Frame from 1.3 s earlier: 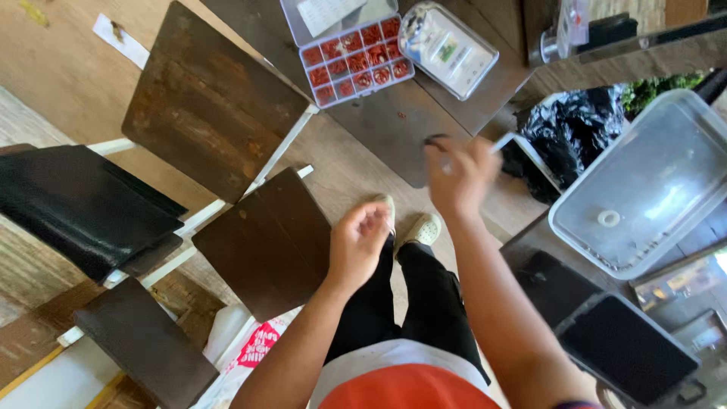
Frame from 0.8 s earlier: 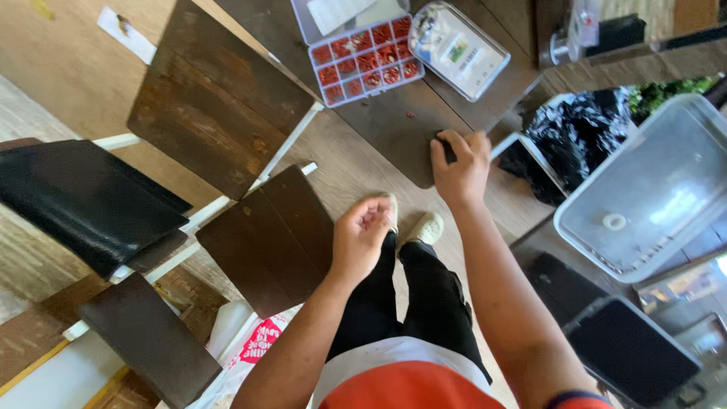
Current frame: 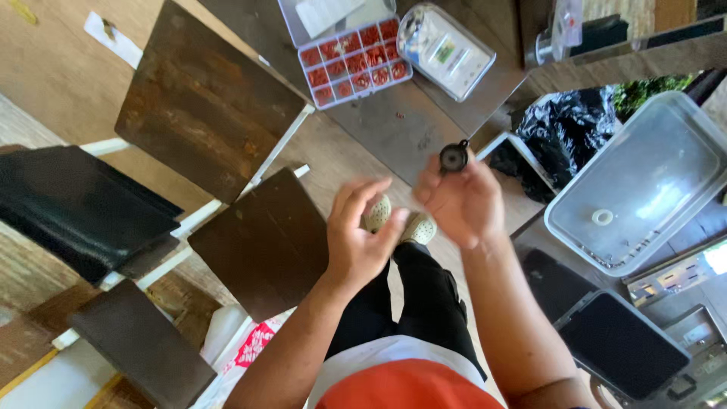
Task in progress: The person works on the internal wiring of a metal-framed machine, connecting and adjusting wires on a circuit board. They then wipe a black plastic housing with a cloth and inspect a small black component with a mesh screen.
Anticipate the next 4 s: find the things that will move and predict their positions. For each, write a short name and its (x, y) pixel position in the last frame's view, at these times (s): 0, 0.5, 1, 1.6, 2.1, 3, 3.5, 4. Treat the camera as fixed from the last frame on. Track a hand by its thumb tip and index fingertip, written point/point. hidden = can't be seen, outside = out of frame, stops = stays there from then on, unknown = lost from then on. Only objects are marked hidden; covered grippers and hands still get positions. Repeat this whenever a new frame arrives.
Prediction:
small round black component with mesh screen: (453, 158) (445, 227) (452, 226) (424, 300) (408, 301) (406, 289) (397, 280) (406, 277)
left hand: (402, 211)/(389, 182) (453, 242)/(441, 197) (467, 244)/(450, 192) (446, 315)/(424, 260) (428, 322)/(403, 258) (422, 306)/(404, 246) (420, 295)/(393, 230) (426, 291)/(401, 228)
right hand: (468, 160)/(450, 166) (467, 218)/(429, 215) (470, 222)/(434, 213) (420, 275)/(399, 273) (409, 272)/(389, 275) (412, 263)/(390, 266) (411, 260)/(378, 256) (419, 256)/(385, 253)

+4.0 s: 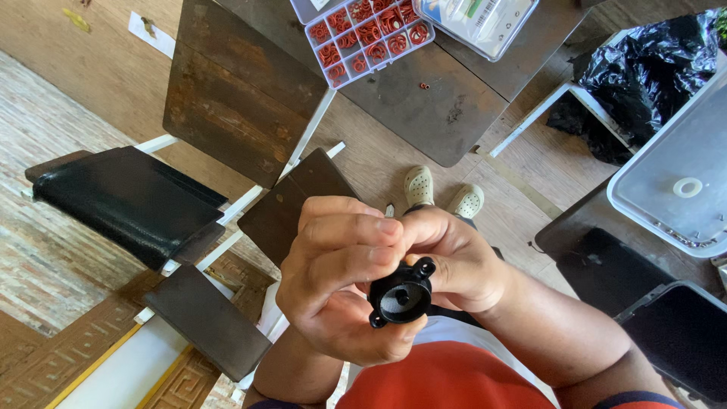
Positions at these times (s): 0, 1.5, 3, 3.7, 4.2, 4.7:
small round black component with mesh screen: (401, 294) (510, 373) outside outside outside outside
left hand: (423, 312)/(386, 246) (526, 397)/(517, 387) outside outside outside outside
right hand: (422, 265)/(386, 261) (543, 340)/(556, 318) outside outside outside outside

